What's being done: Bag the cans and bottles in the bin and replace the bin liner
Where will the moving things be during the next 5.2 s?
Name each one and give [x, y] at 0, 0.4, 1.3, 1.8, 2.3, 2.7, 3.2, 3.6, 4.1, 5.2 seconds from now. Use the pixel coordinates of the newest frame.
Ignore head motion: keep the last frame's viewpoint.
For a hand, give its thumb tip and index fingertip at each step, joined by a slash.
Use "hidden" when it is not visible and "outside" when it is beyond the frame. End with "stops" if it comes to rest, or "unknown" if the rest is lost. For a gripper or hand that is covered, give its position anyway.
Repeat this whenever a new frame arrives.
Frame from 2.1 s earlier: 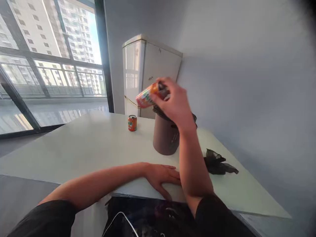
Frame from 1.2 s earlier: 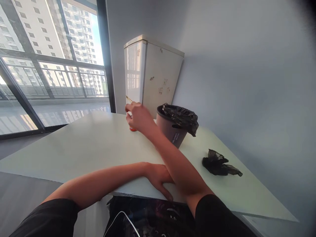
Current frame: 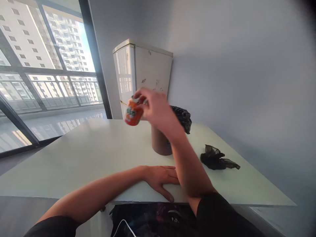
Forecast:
short orange soda can: [133, 113] [188, 99] hidden hidden hidden hidden hidden hidden hidden hidden
black trash bag with cans: [182, 118] [182, 118] [176, 115] [183, 106] [173, 103] [170, 103] [173, 107] [174, 102] [170, 104] [178, 106]
left hand: [174, 207]/[191, 187] [174, 179]/[173, 177] [165, 109]/[166, 110] [167, 108]/[169, 106] [144, 82]/[141, 85] [136, 83]/[140, 90] [144, 111]/[142, 115] [141, 97]/[141, 95] [137, 88]/[133, 85] [142, 82]/[142, 86]
right hand: [143, 107]/[135, 102] [188, 95]/[185, 93] [180, 107]/[180, 110] [194, 88]/[193, 87] [201, 78]/[200, 82] [194, 93]/[191, 90] [200, 89]/[201, 97] [202, 93]/[204, 89] [196, 104]/[197, 104] [207, 78]/[198, 88]

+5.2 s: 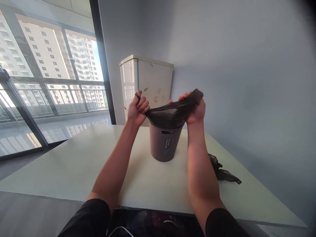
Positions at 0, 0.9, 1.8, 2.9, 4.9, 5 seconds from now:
black trash bag with cans: [170, 115] [163, 117] [163, 120] [168, 122] [205, 133] [206, 134]
left hand: [140, 93]/[139, 97] [168, 108]/[165, 107] [162, 107]/[157, 117] [166, 118]/[164, 119] unknown
right hand: [196, 90]/[189, 98] [158, 105]/[164, 102] [166, 114]/[164, 116] [163, 109]/[167, 116] [202, 120]/[199, 118] [202, 121]/[198, 119]

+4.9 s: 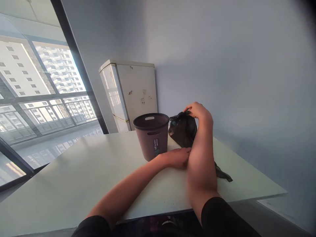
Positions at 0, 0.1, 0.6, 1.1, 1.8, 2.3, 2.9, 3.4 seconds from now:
black trash bag with cans: [182, 129] [183, 129] [186, 131] [180, 135] [177, 137] [173, 137] stops
empty black bin liner: [222, 174] [214, 171] [180, 162] [115, 90] [129, 101] [128, 103] [137, 110] [139, 104]
right hand: [186, 115]/[183, 113] [186, 115]/[182, 114] [185, 120]/[182, 118] [185, 123]/[177, 117] [177, 132]/[174, 129] [177, 108]/[175, 107] [142, 107]/[147, 111] [169, 101]/[171, 105]

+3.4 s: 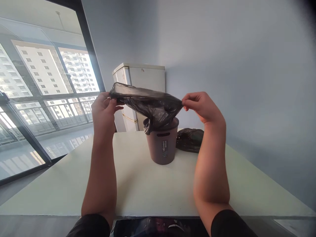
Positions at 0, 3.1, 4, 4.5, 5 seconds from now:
empty black bin liner: [152, 106] [138, 99] [163, 64] [168, 86] [168, 81]
left hand: [118, 96]/[116, 97] [104, 106]/[96, 84] [115, 112]/[104, 80] unknown
right hand: [182, 104]/[184, 108] [188, 100]/[188, 90] [193, 94]/[215, 62] [205, 90]/[220, 75] [209, 55]/[219, 16]

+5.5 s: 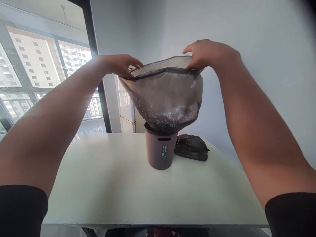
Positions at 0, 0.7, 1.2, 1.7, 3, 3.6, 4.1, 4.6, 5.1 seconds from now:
empty black bin liner: [165, 95] [160, 100] [160, 110] [159, 125] [161, 144] [164, 146] [163, 139] stops
left hand: [136, 80]/[143, 67] [135, 87]/[136, 72] [133, 94]/[134, 92] [133, 131]/[137, 119] [140, 164]/[146, 154] [146, 179]/[149, 177] [144, 163]/[148, 160] [143, 162]/[146, 154] [147, 169]/[156, 163]
right hand: [187, 71]/[184, 54] [189, 73]/[194, 67] [190, 93]/[191, 94] [186, 137]/[181, 129] [182, 167]/[182, 162] [161, 137]/[159, 138] [159, 137]/[159, 135] unknown

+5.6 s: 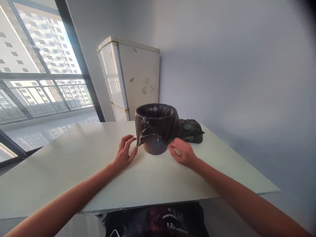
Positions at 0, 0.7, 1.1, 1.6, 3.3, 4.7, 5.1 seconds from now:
mauve plastic waste bin: [156, 130] [154, 130] [148, 127] [146, 125] [108, 120] [155, 116] [172, 116]
black trash bag with cans: [191, 131] [191, 131] [191, 131] [191, 131] [191, 131] [187, 139] [194, 143]
empty black bin liner: [157, 123] [154, 123] [147, 123] [146, 123] [107, 118] [155, 113] [172, 113]
left hand: [136, 147]/[136, 139] [146, 141]/[139, 129] [137, 135]/[134, 131] [135, 135]/[134, 134] [101, 109]/[99, 110] [146, 108]/[149, 109] [163, 106]/[166, 106]
right hand: [170, 148]/[170, 150] [169, 131]/[166, 125] [169, 131]/[163, 133] [164, 136]/[161, 135] [158, 153]/[152, 147] [188, 129]/[186, 131] [207, 119]/[199, 129]

